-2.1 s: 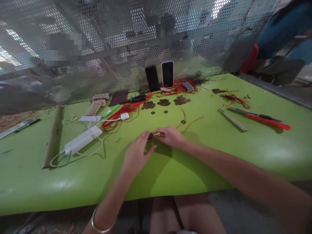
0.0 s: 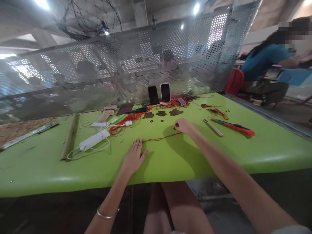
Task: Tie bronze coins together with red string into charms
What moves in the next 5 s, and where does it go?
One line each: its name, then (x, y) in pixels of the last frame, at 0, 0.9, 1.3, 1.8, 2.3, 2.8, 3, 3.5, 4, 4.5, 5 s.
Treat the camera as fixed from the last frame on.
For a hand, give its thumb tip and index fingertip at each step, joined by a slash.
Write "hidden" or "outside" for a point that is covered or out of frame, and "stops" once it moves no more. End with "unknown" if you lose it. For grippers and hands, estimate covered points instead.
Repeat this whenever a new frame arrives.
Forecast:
bronze coin charm on red string: (143, 142) (144, 140) (143, 140) (144, 140) (144, 140) (137, 142) (138, 141) stops
left hand: (147, 150)/(141, 139) (143, 142)/(145, 141) (143, 141)/(144, 141) (143, 141)/(143, 141) (142, 141)/(143, 142) (161, 128)/(160, 123) (173, 121)/(172, 120) (162, 125)/(162, 127) (163, 126)/(163, 128) (165, 128)/(163, 132) (165, 129)/(163, 132)
right hand: (175, 128)/(175, 128) (159, 139)/(158, 138) (158, 143)/(155, 139) (154, 139)/(154, 140) (179, 128)/(180, 130) (174, 122)/(173, 123) (173, 121)/(171, 122) (175, 131)/(176, 129) (175, 132)/(177, 130) (170, 124)/(172, 123) (170, 124)/(171, 123)

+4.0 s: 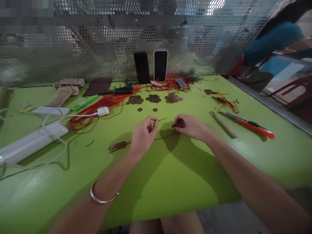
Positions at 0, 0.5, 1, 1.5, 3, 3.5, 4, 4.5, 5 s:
bronze coin with a hole: (174, 125) (171, 120) (170, 121) (169, 124) (165, 126) (168, 128) (165, 128) (165, 128) (167, 130)
left hand: (158, 123)/(158, 125) (162, 127)/(159, 132) (162, 128)/(159, 133) (163, 130)/(160, 135) (168, 131)/(164, 129) (169, 133)/(169, 127) (169, 131)/(166, 126) (168, 132)/(166, 127) (170, 134)/(167, 130)
right hand: (173, 129)/(175, 126) (171, 120)/(172, 118) (170, 121)/(170, 118) (169, 124)/(169, 122) (168, 127)/(165, 124) (167, 130)/(167, 122) (173, 124)/(173, 119) (187, 115)/(186, 115) (195, 124)/(198, 127)

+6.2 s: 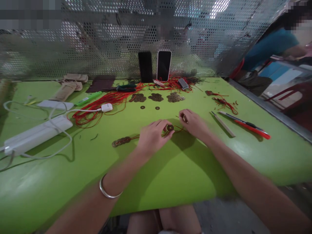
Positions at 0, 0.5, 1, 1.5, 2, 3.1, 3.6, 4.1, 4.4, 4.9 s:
right hand: (181, 119)/(179, 119) (173, 126)/(171, 125) (172, 128)/(167, 122) (173, 127)/(170, 121) (173, 129)/(168, 124) (174, 130)/(169, 130) (175, 131)/(173, 132) (180, 125)/(179, 125) (183, 126)/(182, 125) (173, 130)/(170, 131)

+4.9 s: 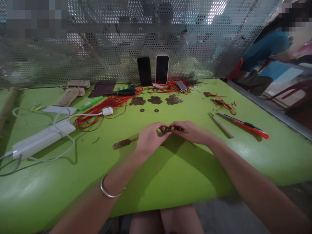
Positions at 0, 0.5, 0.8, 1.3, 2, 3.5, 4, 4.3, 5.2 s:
bronze coin charm on red string: (122, 143) (124, 143) (125, 142) (139, 139) (139, 139) (138, 138) (145, 136) (144, 136) (146, 138)
bronze coin with a hole: (165, 129) (164, 129) (157, 133) (146, 136) (145, 138) (145, 135) (150, 135) (151, 134) (155, 135)
left hand: (171, 133)/(168, 128) (170, 134)/(167, 130) (161, 138)/(158, 135) (149, 141)/(147, 137) (147, 142)/(145, 139) (145, 141)/(148, 134) (148, 140)/(150, 130) (148, 139)/(149, 130) (152, 143)/(151, 133)
right hand: (172, 131)/(169, 132) (178, 124)/(183, 131) (181, 123)/(187, 130) (187, 122)/(193, 128) (196, 120)/(203, 126) (154, 135)/(153, 134) (155, 136)/(153, 132) (156, 135)/(153, 132) (160, 138)/(155, 134)

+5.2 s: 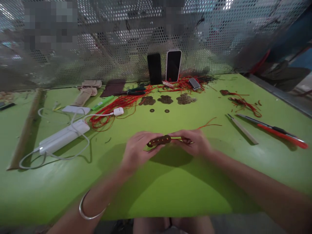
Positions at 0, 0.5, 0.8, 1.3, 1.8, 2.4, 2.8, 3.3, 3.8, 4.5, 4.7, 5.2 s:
bronze coin charm on red string: (158, 141) (161, 138) (161, 137) (160, 141) (160, 138) (161, 137) (163, 135) (162, 137) (159, 141) (160, 138) (161, 139) (162, 138)
bronze coin with a hole: (167, 139) (171, 135) (171, 135) (168, 140) (170, 137) (170, 134) (172, 132) (171, 134) (167, 139) (169, 136) (170, 137) (173, 136)
left hand: (164, 147)/(163, 137) (161, 144)/(160, 133) (159, 142)/(158, 134) (165, 148)/(166, 138) (161, 144)/(162, 135) (161, 143)/(162, 135) (160, 144)/(160, 132) (163, 147)/(161, 131) (164, 145)/(165, 137) (161, 144)/(161, 135) stops
right hand: (172, 142)/(167, 138) (175, 139)/(171, 133) (175, 138)/(172, 133) (172, 142)/(168, 137) (174, 141)/(170, 135) (175, 139)/(171, 132) (176, 137)/(173, 130) (175, 139)/(171, 132) (172, 142)/(169, 137) (173, 140)/(170, 135) (174, 140)/(170, 135) (176, 139)/(173, 134)

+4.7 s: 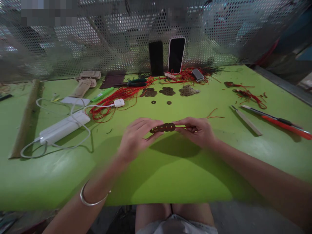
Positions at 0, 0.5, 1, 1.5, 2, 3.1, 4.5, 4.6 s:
left hand: (163, 134)/(164, 125) (160, 133)/(162, 124) (167, 136)/(167, 131) (166, 135)/(166, 131) (165, 134)/(166, 131) (160, 132)/(163, 123) (169, 138)/(165, 127) (168, 138)/(165, 128)

